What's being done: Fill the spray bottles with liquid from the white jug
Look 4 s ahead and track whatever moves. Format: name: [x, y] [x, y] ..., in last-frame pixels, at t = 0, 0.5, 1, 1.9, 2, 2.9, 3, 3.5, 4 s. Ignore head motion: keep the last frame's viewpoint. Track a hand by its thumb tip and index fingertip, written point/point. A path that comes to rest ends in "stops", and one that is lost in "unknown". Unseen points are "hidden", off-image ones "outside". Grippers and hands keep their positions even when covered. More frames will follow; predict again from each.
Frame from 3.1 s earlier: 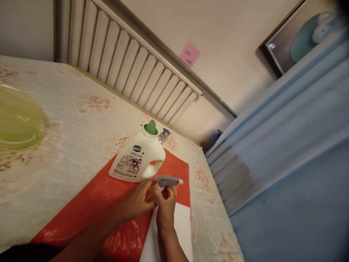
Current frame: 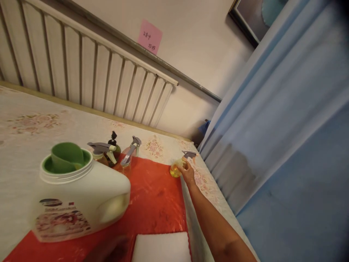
clear yellowish spray bottle body: [127, 167] [127, 167] [133, 171] [146, 179] [146, 184] [133, 256] [128, 254] [133, 254] outside
grey and pale green spray head with tube: [130, 152] [130, 152] [129, 158] [165, 167] [164, 171] [155, 227] [149, 222] [157, 224] [152, 233]
right hand: [179, 166]/[182, 161] [170, 174]/[170, 175] [123, 168]/[127, 160] [146, 174]/[149, 173] unknown

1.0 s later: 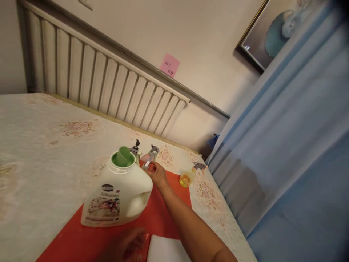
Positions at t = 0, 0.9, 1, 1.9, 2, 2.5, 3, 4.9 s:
clear yellowish spray bottle body: [150, 174] [162, 183] [162, 188] [152, 249] [148, 247] [150, 249] outside hidden
grey and pale green spray head with tube: [147, 163] [179, 174] [178, 177] [172, 225] [167, 220] [172, 224] [170, 229] hidden
left hand: [141, 255]/[148, 234] [140, 257]/[149, 233] [141, 255]/[149, 231] outside/[152, 227] outside/[150, 228] outside/[152, 235] outside unknown
right hand: [145, 171]/[147, 165] [165, 178]/[167, 177] unknown

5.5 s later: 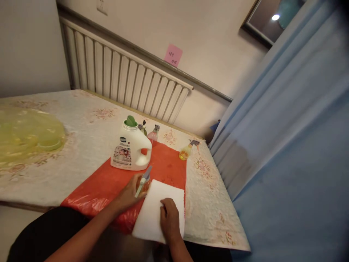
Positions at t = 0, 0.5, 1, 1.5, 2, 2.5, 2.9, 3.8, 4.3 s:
grey and pale green spray head with tube: [144, 180] [143, 180] [145, 180] [144, 179] [146, 178] [148, 177] [148, 177] [143, 178] [154, 172]
right hand: [164, 208]/[160, 203] [165, 209]/[160, 205] [166, 198]/[163, 195] [145, 180]/[146, 177] [146, 181]/[145, 175] [146, 181]/[145, 172] [153, 174]/[152, 167] [150, 178]/[141, 178] [161, 171]/[153, 171]

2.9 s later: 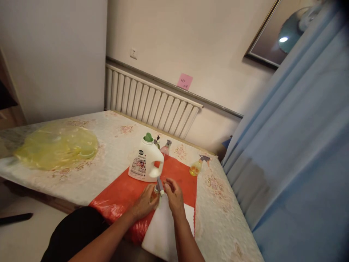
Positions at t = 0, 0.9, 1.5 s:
grey and pale green spray head with tube: [160, 187] [157, 186] [166, 181]
right hand: [166, 184]/[164, 178] [162, 187]/[155, 186] [172, 182]/[166, 180]

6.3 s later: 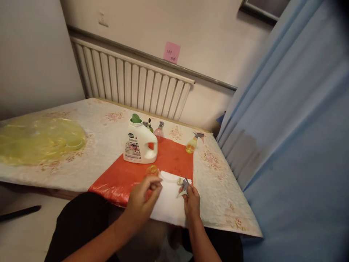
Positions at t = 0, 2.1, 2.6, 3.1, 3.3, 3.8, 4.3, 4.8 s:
grey and pale green spray head with tube: [184, 185] hidden [185, 173] [180, 170] stops
left hand: [160, 197]/[163, 195] [151, 181]/[149, 168] [149, 179]/[147, 167] [149, 182]/[150, 168] stops

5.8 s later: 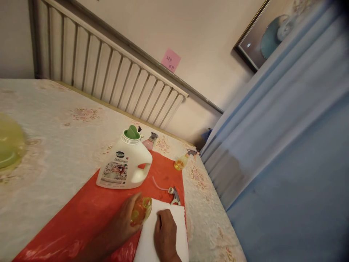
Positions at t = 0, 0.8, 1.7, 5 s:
white jug with green spout: [125, 162] [125, 162] [125, 162] [192, 182]
right hand: [162, 218]/[157, 218] [162, 218]/[157, 218] [163, 219]/[157, 217] [206, 175]/[213, 179]

